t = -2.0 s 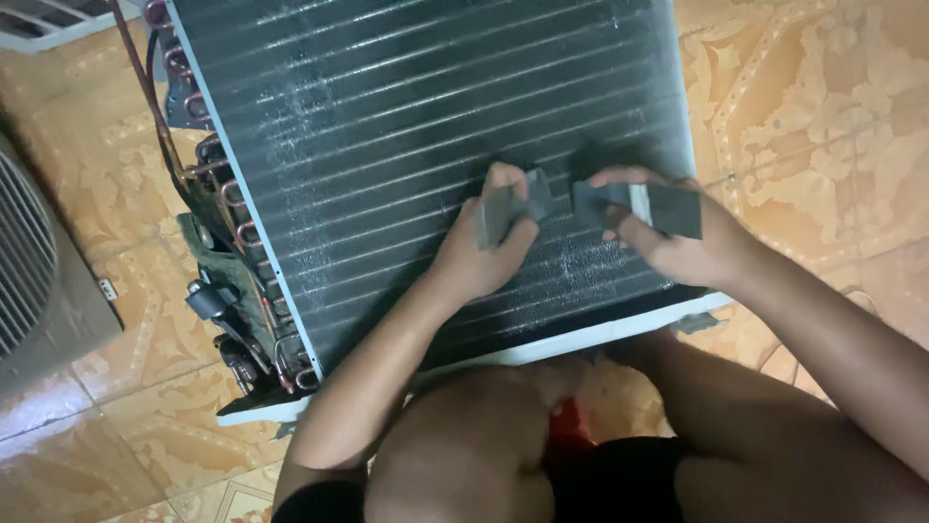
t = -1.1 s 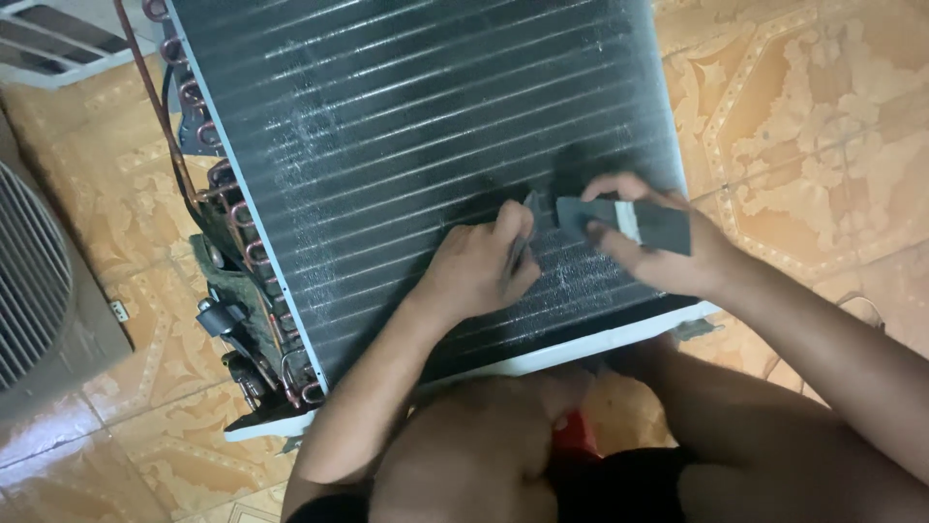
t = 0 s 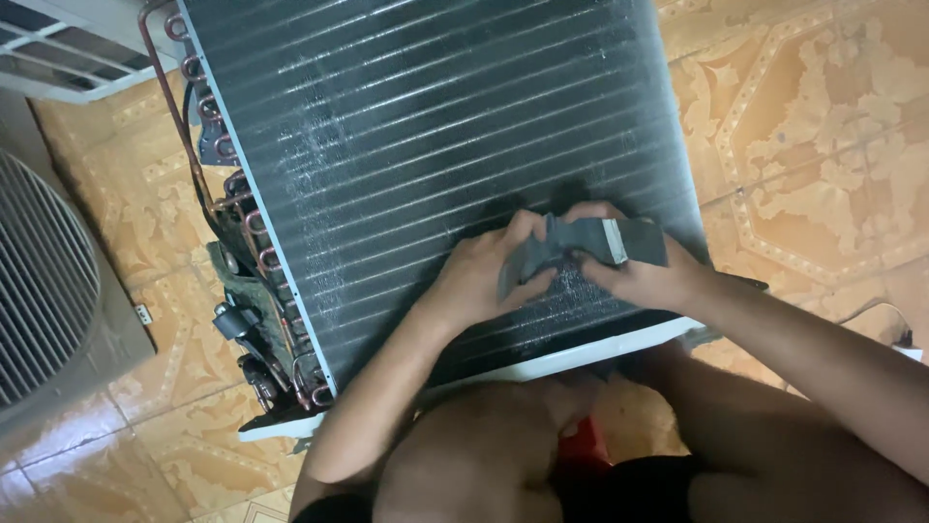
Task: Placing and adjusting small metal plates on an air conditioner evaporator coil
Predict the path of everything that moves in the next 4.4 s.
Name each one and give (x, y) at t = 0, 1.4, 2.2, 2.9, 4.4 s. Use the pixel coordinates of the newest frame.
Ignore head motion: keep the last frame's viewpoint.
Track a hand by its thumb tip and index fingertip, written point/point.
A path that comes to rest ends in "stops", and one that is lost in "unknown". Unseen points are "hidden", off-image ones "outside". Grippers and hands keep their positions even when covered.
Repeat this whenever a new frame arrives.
bent grey metal plate: (528, 259) (525, 254) (529, 253) (512, 245) (532, 260)
grey metal plate with white band: (611, 241) (619, 226) (594, 234) (608, 224) (592, 246)
left hand: (548, 278)/(541, 241) (555, 277)/(537, 236) (557, 267)/(544, 235) (549, 261)/(528, 225) (547, 278)/(538, 249)
right hand: (583, 260)/(568, 222) (584, 256)/(562, 215) (573, 253)/(548, 213) (592, 246)/(562, 195) (585, 277)/(564, 222)

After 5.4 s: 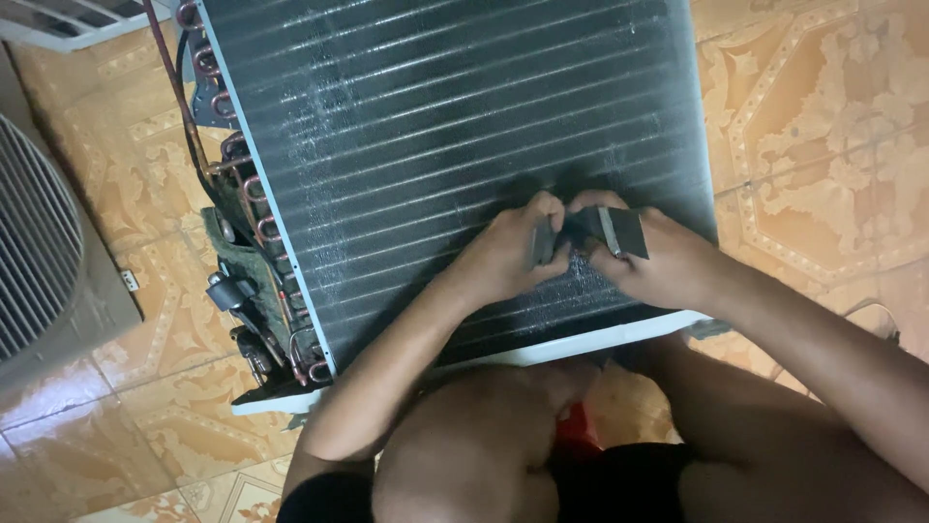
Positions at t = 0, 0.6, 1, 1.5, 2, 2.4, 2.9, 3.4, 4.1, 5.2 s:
bent grey metal plate: (546, 241) (519, 224) (531, 233) (529, 241) (532, 244) (538, 244) (515, 238) (533, 246) (531, 250) (537, 253)
grey metal plate with white band: (605, 230) (630, 215) (606, 229) (600, 235) (601, 238) (600, 235) (631, 212) (609, 228) (598, 240) (593, 231)
left hand: (570, 259)/(564, 226) (554, 238)/(537, 218) (558, 251)/(543, 230) (557, 266)/(548, 237) (563, 261)/(550, 236) (561, 266)/(553, 239) (560, 249)/(551, 218) (550, 265)/(546, 236) (555, 264)/(553, 234) (558, 266)/(550, 238)
right hand: (592, 250)/(576, 206) (618, 240)/(594, 196) (594, 250)/(579, 208) (586, 257)/(573, 211) (587, 257)/(576, 212) (585, 252)/(576, 210) (601, 226)/(589, 183) (596, 255)/(576, 208) (584, 265)/(574, 212) (574, 245)/(565, 202)

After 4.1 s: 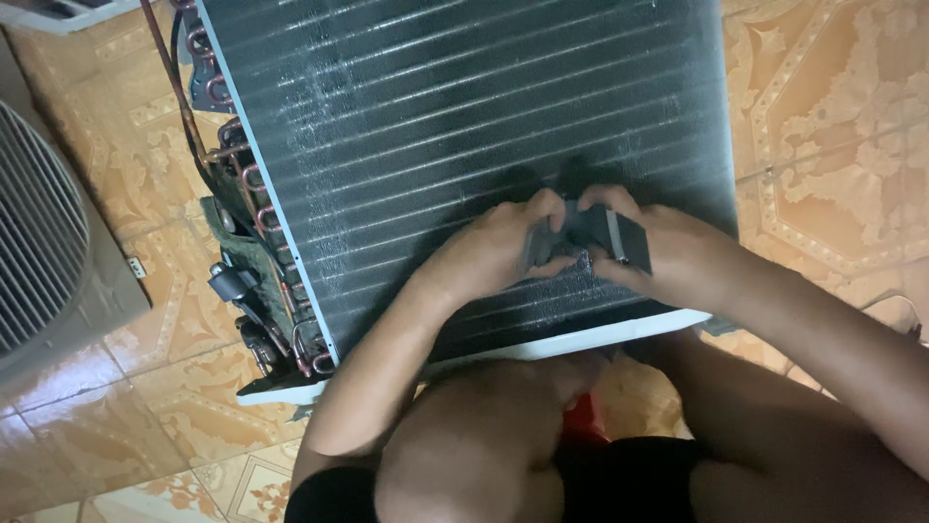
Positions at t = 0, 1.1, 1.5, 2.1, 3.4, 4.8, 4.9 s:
bent grey metal plate: (540, 244) (546, 247) (548, 245) (522, 224) (542, 240) stops
grey metal plate with white band: (611, 234) (606, 225) (611, 225) (660, 195) (622, 225) (608, 229) (608, 228)
left hand: (565, 259)/(563, 228) (568, 261)/(560, 232) (569, 261)/(567, 230) (556, 236)/(534, 214) (562, 265)/(557, 232) stops
right hand: (595, 261)/(586, 204) (585, 239)/(577, 193) (583, 236)/(575, 193) (632, 225)/(613, 178) (600, 260)/(591, 205) stops

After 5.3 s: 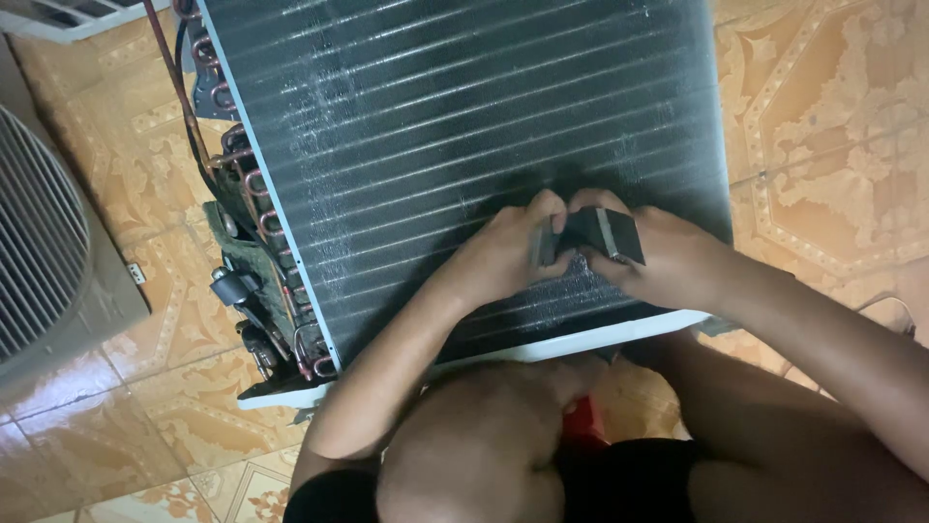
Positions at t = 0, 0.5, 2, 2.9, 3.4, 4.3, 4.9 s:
bent grey metal plate: (546, 241) (549, 243) (533, 231) (517, 214) (516, 215) (534, 210) (532, 211)
grey metal plate with white band: (604, 232) (601, 239) (684, 138) (787, 324) (772, 315) (823, 339) (815, 369)
left hand: (570, 262)/(564, 232) (569, 263)/(568, 234) (564, 250)/(556, 223) (561, 237)/(552, 205) (555, 233)/(550, 203) (568, 228)/(562, 198) (566, 231)/(557, 203)
right hand: (589, 257)/(574, 205) (587, 260)/(573, 212) (670, 217)/(689, 152) (773, 320)/(779, 314) (753, 322)/(759, 319) (797, 324)/(797, 324) (862, 355)/(851, 354)

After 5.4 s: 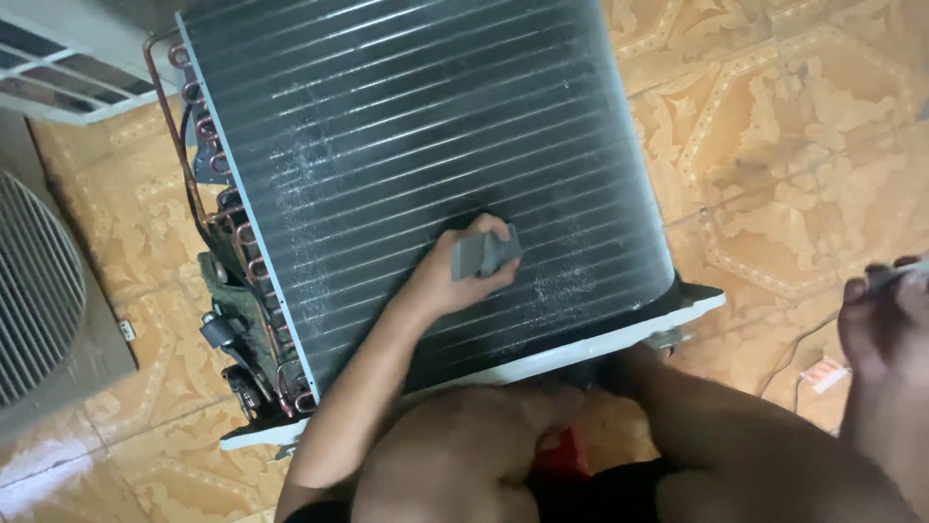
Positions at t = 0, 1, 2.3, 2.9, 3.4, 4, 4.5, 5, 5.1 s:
bent grey metal plate: (485, 253) (498, 278) (508, 283) stops
grey metal plate with white band: (897, 273) (601, 263) (599, 268) (597, 267) (595, 270) (590, 279) (588, 274) stops
left hand: (516, 269)/(507, 249) (520, 299)/(519, 272) (525, 304)/(518, 273) stops
right hand: (916, 289)/(912, 277) (564, 276)/(568, 250) (566, 276)/(574, 250) (565, 273)/(572, 247) (563, 277)/(571, 251) (565, 281)/(566, 261) (563, 283)/(563, 254) (558, 275)/(553, 252) (558, 275)/(552, 253)

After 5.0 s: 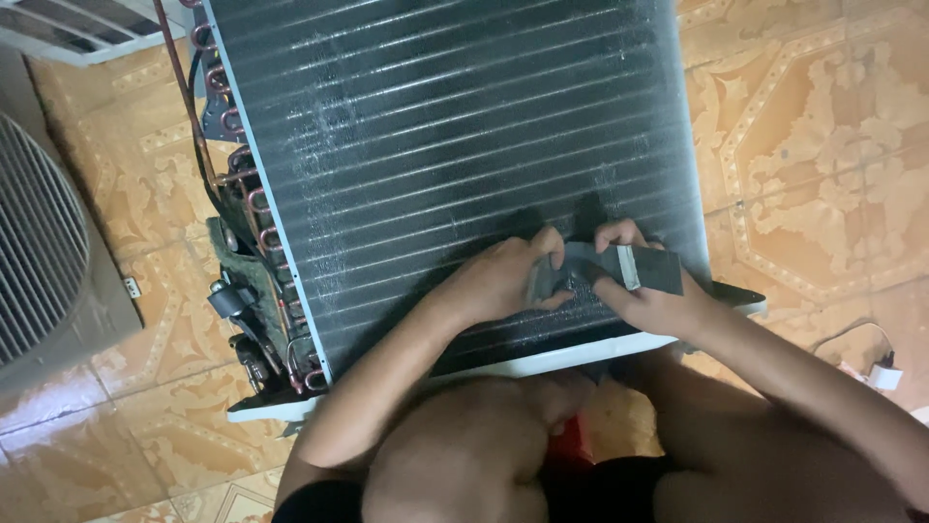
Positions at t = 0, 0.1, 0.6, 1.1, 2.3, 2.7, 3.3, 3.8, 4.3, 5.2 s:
bent grey metal plate: (544, 278) (544, 278) (546, 277) (548, 276) (544, 274) (547, 276) (529, 251) (525, 241) (510, 231) (509, 229)
grey metal plate with white band: (626, 266) (627, 265) (630, 267) (635, 269) (639, 262) (637, 264) (677, 243) (848, 224) (813, 295) (778, 283)
left hand: (566, 302)/(557, 271) (565, 301)/(557, 270) (564, 299)/(559, 272) (565, 300)/(563, 268) (563, 297)/(561, 265) (565, 297)/(562, 265) (557, 255)/(541, 230) (564, 261)/(558, 187) (565, 241)/(547, 175) (559, 229)/(543, 194)
right hand: (597, 269)/(595, 244) (597, 269)/(594, 245) (601, 274)/(596, 252) (600, 276)/(595, 256) (601, 262)/(593, 243) (602, 268)/(596, 248) (619, 266)/(623, 237) (771, 214)/(805, 192) (772, 303)/(782, 306) (750, 296)/(764, 290)

